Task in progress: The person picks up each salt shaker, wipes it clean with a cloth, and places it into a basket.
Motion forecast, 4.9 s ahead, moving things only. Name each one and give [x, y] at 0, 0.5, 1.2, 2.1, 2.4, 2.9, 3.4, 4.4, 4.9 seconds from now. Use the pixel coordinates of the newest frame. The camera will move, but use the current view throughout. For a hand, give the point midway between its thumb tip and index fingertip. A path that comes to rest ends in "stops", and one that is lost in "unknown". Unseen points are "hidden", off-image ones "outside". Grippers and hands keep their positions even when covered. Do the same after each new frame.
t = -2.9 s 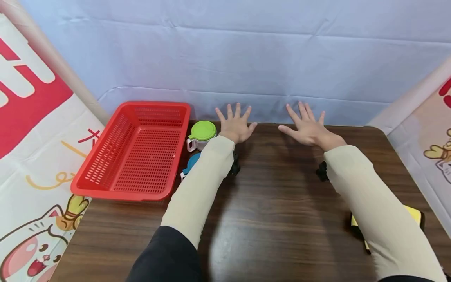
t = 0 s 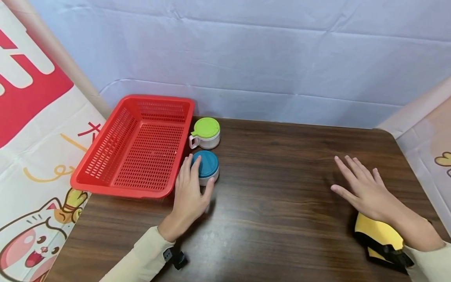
salt shaker with blue lid: [206, 168] [206, 168] [206, 168] [206, 165] [207, 165] [212, 164] [215, 163] [236, 154] [245, 148]
yellow cloth with black trim: [383, 235] [383, 235] [383, 235] [390, 229] [390, 230] [389, 227] [379, 217] [346, 173] [322, 171]
left hand: [212, 167] [203, 168] [196, 168] [194, 172] [195, 173] [200, 174] [203, 172] [221, 163] [228, 157]
right hand: [339, 171] [359, 182] [380, 201] [384, 203] [383, 203] [384, 201] [380, 195] [352, 177] [321, 174]

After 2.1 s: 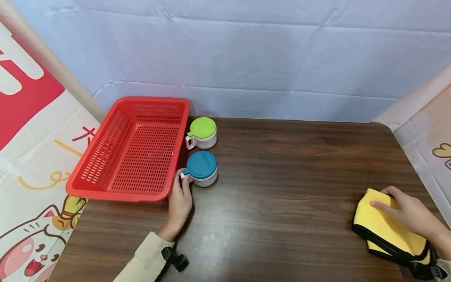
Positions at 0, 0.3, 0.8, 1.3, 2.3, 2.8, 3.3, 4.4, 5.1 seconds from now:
salt shaker with blue lid: [202, 168] [204, 168] [208, 167] [211, 167] [230, 159] [239, 153] [247, 147] [260, 140] [257, 143]
yellow cloth with black trim: [389, 227] [388, 228] [388, 225] [378, 217] [342, 183] [318, 178] [289, 176] [264, 168] [271, 170]
left hand: [192, 173] [193, 174] [199, 174] [201, 173] [219, 163] [225, 156] [232, 150] [244, 148] [242, 147]
right hand: [382, 196] [382, 196] [382, 194] [378, 188] [350, 172] [319, 170] [286, 166] [258, 156] [267, 157]

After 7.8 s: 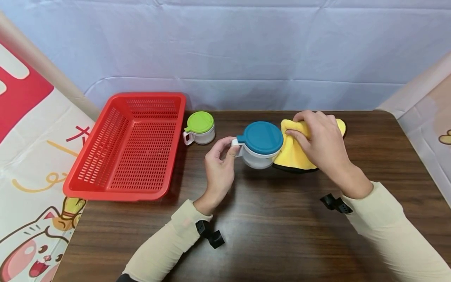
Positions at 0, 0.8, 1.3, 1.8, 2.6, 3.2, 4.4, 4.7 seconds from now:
salt shaker with blue lid: [262, 144] [261, 141] [262, 139] [264, 136] [270, 131] [268, 133] [264, 138] [264, 138]
yellow cloth with black trim: [301, 146] [311, 150] [304, 162] [276, 168] [269, 165] [270, 167] [294, 162] [298, 159]
right hand: [296, 127] [311, 130] [301, 141] [274, 150] [262, 146] [266, 149] [292, 143] [296, 140]

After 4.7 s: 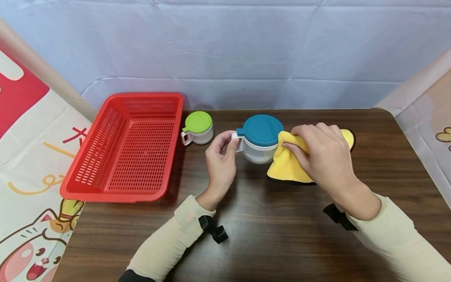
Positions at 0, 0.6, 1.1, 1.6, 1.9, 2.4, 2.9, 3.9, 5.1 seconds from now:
salt shaker with blue lid: [262, 138] [262, 138] [264, 138] [263, 139] [262, 139] [263, 137] [266, 128] [267, 128] [263, 137]
yellow cloth with black trim: [296, 158] [300, 150] [303, 145] [310, 149] [310, 157] [288, 169] [262, 166] [267, 165] [295, 164]
right hand: [294, 139] [296, 129] [300, 124] [308, 127] [309, 135] [283, 149] [256, 147] [263, 147] [289, 147]

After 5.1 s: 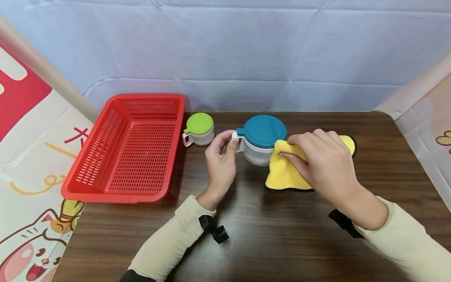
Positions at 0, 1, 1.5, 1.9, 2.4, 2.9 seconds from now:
salt shaker with blue lid: [264, 139] [266, 141] [266, 143] [268, 144] [273, 147] [273, 149]
yellow cloth with black trim: [296, 166] [306, 154] [311, 144] [309, 135] [295, 118] [282, 111]
left hand: [243, 135] [244, 135] [244, 137] [246, 137] [251, 139] [252, 139]
right hand: [290, 148] [302, 136] [309, 121] [310, 113] [285, 110] [263, 121]

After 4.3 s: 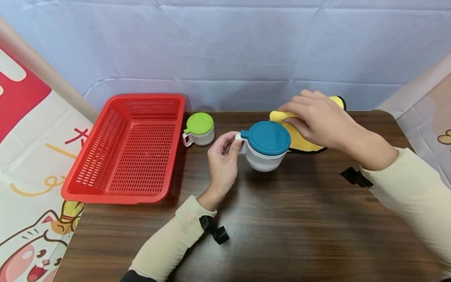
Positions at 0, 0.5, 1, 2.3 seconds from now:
yellow cloth with black trim: [306, 131] [311, 141] [313, 151] [315, 122]
right hand: [287, 120] [299, 128] [305, 138] [309, 102]

